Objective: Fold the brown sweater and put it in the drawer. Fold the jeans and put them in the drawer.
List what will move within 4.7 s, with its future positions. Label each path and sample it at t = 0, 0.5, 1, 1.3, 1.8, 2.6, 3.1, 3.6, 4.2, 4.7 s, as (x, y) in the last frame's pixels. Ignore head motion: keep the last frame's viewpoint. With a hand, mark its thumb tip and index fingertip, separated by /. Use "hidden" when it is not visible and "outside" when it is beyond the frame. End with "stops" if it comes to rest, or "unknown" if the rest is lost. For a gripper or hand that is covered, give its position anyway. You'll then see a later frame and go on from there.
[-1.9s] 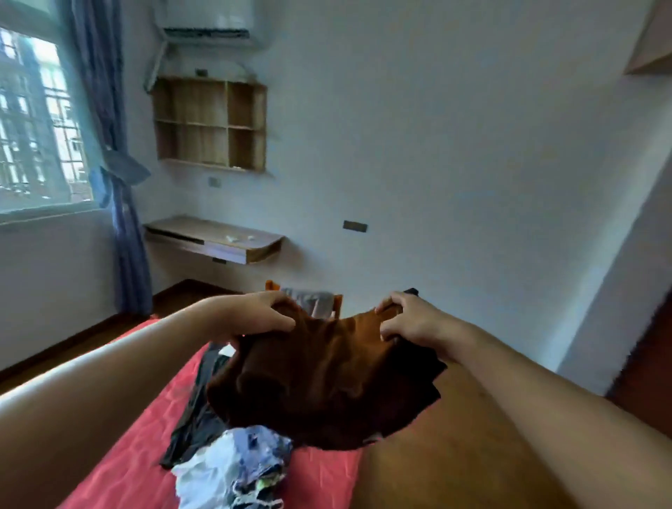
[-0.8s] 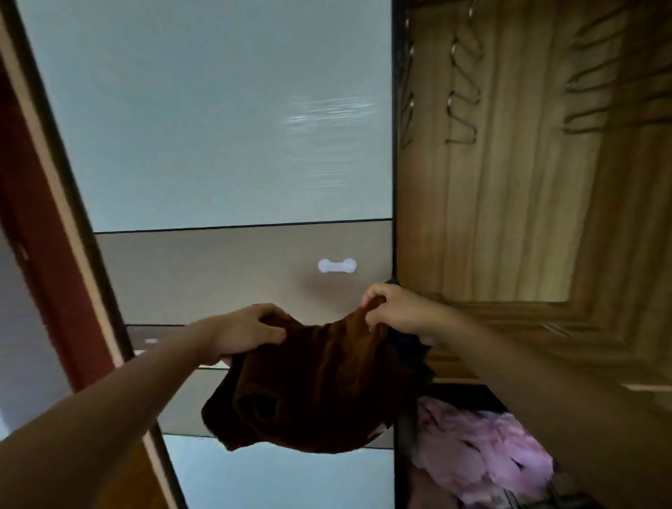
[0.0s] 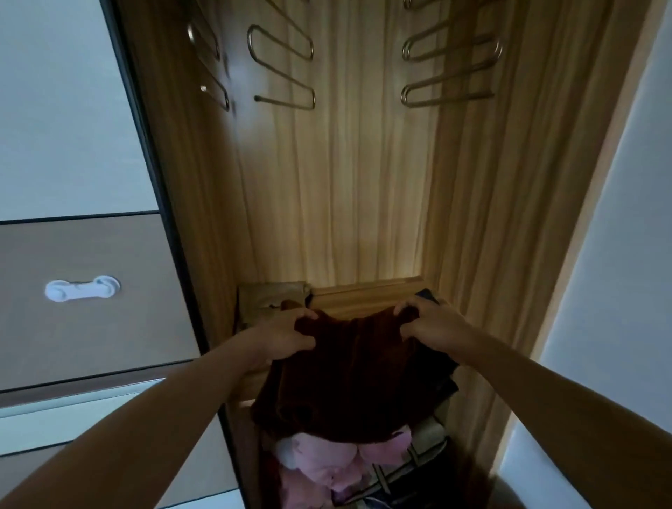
brown sweater: (355, 376) (349, 324) (352, 293) (352, 297) (351, 299) (348, 295) (344, 294) (344, 294) hidden hidden
left hand: (315, 342)/(320, 318) (316, 307)/(324, 285) (322, 290)/(329, 274) (317, 292)/(318, 280) (341, 305)/(331, 293) (334, 310)/(324, 296) (339, 306)/(334, 305) (368, 318)/(361, 320) outside unknown
right hand: (403, 333)/(396, 318) (389, 301)/(381, 290) (385, 275)/(374, 266) (376, 284)/(376, 275) (356, 300)/(364, 291) (359, 302)/(363, 293) (377, 314)/(382, 312) (410, 334)/(420, 328) unknown

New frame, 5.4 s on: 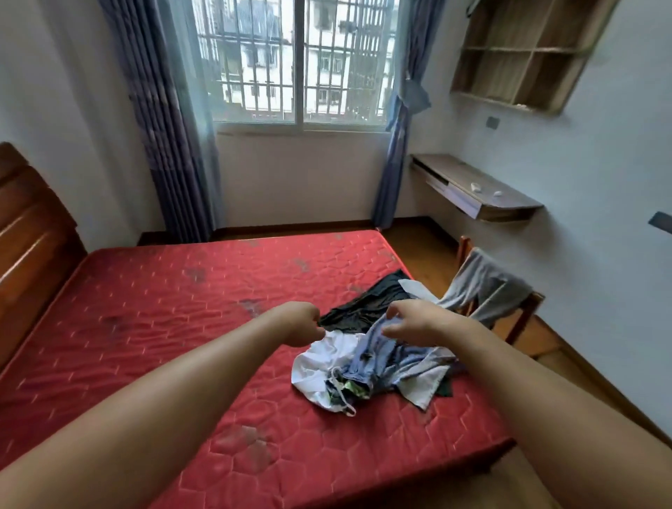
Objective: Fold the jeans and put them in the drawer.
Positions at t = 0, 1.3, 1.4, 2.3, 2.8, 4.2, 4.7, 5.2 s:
blue jeans: (386, 359) (385, 323) (383, 329) (378, 304) (379, 220) (250, 196) (241, 190) (180, 156)
left hand: (325, 329)/(316, 319) (348, 339)/(345, 338) (347, 351)/(346, 350) (361, 304)/(357, 292) (377, 171)/(375, 170) (148, 102)/(177, 107) (94, 114)/(99, 95) (50, 83)/(65, 81)
right hand: (382, 330)/(389, 322) (371, 358)/(373, 357) (365, 372)/(365, 371) (379, 278)/(374, 272) (393, 150)/(389, 138) (332, 177)/(322, 178) (313, 132)/(306, 129) (263, 88)/(261, 85)

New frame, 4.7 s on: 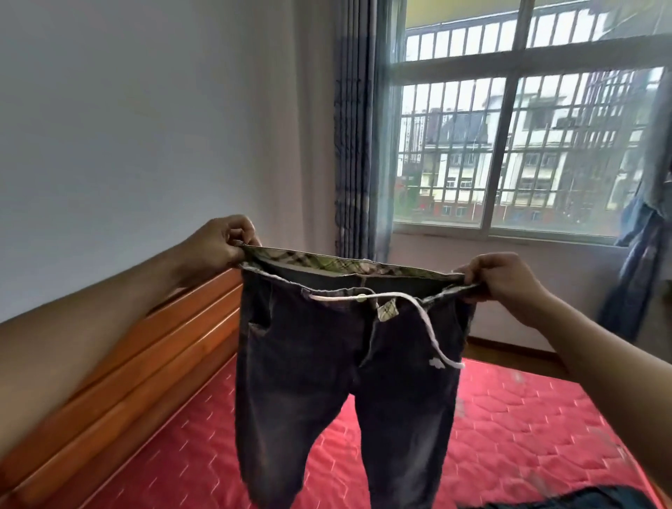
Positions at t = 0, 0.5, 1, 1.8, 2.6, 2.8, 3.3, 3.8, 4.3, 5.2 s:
blue jeans: (350, 373) (309, 319) (298, 321) (283, 319) (307, 332) (296, 328) (299, 316) (340, 320) (313, 311) (280, 304)
left hand: (245, 260)/(248, 247) (224, 234)/(237, 230) (234, 224)/(228, 231) (286, 212)/(286, 219) (303, 245)/(306, 225) (296, 248)/(298, 229) (272, 237)/(291, 200) (322, 226)/(324, 215) (303, 219)/(307, 210) (284, 229)/(287, 221)
right hand: (484, 286)/(471, 285) (420, 233)/(418, 229) (407, 243)/(418, 256) (362, 232)/(352, 228) (375, 274)/(383, 271) (366, 292)/(373, 285) (333, 233)/(337, 217) (370, 318)/(371, 307) (377, 314)/(377, 321) (314, 265)/(325, 245)

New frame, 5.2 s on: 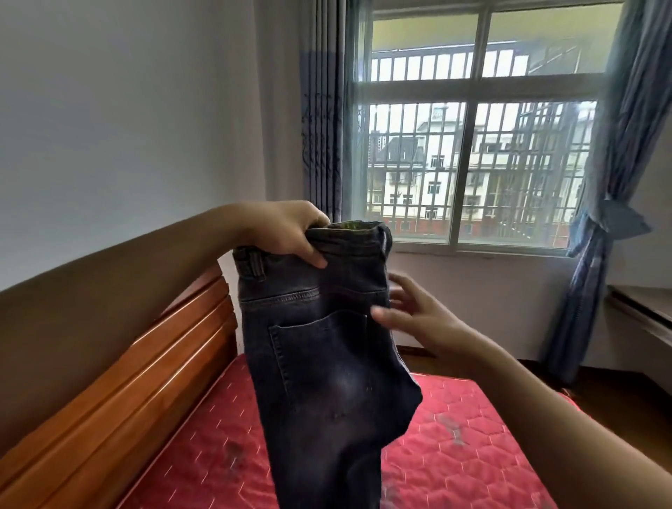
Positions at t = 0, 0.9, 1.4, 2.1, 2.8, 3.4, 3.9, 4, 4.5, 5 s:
blue jeans: (326, 373) (362, 372) (369, 494) outside outside outside outside outside outside outside
left hand: (322, 266)/(326, 255) (266, 200)/(269, 172) (325, 380)/(337, 345) (323, 430)/(331, 403) outside outside outside outside outside outside
right hand: (371, 315)/(373, 284) (457, 260)/(445, 246) (423, 404)/(410, 384) (369, 427)/(374, 408) outside outside outside outside outside outside

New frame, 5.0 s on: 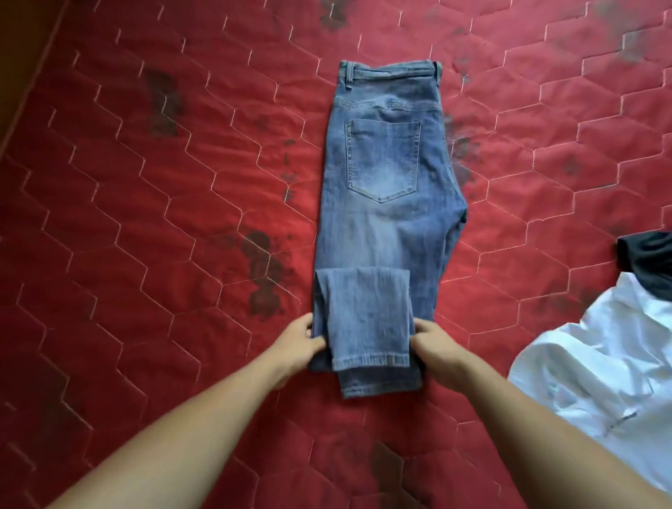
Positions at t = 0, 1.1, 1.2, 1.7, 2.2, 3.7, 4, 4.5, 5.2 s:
blue jeans: (382, 233) (380, 255) (380, 253) (380, 255) (379, 250) (378, 286) (380, 284) (382, 286) (377, 294)
left hand: (333, 341)/(332, 326) (334, 342)/(332, 326) (333, 328)/(330, 315) (349, 235)/(348, 236) (351, 210)/(353, 213) (341, 251)/(329, 235) (340, 249)/(327, 232) (346, 271)/(331, 251) (335, 262)/(340, 263)
right hand: (391, 349)/(383, 337) (386, 340)/(392, 324) (389, 326)/(391, 314) (412, 250)/(416, 236) (408, 210)/(411, 210) (450, 279)/(454, 274) (451, 274)/(463, 262) (421, 359)/(438, 353) (384, 267)/(395, 270)

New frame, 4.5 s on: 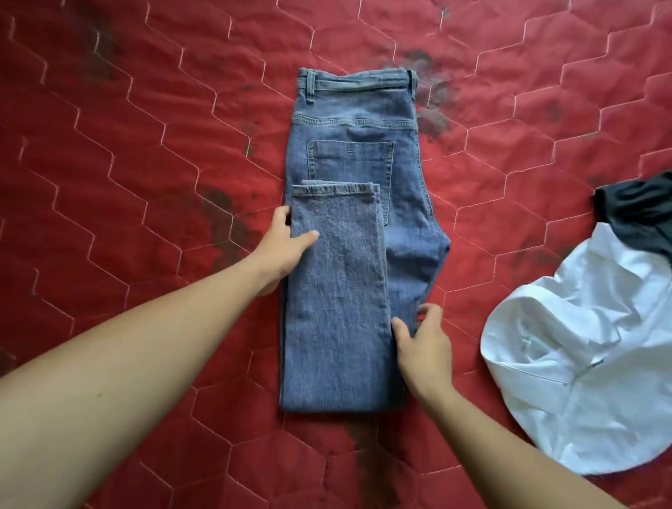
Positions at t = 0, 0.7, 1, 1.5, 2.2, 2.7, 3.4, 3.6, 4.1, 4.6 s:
blue jeans: (355, 247) (349, 255) (351, 233) (354, 251) (350, 277) (354, 272) (357, 223) (363, 219) (354, 282) (361, 243)
left hand: (316, 232)/(300, 211) (303, 222)/(310, 222) (308, 163)/(301, 161) (299, 346)/(298, 342) (305, 194)/(300, 181) (262, 369)/(301, 333) (295, 255)/(295, 244) (313, 249)/(312, 235) (289, 304)/(295, 294) (320, 234)/(313, 181)
right hand: (397, 319)/(413, 312) (356, 226)/(368, 228) (372, 164)/(380, 176) (371, 363)/(368, 360) (384, 218)/(386, 217) (398, 369)/(401, 338) (413, 268)/(412, 256) (400, 247)/(398, 239) (394, 332)/(387, 323) (388, 243)/(410, 196)

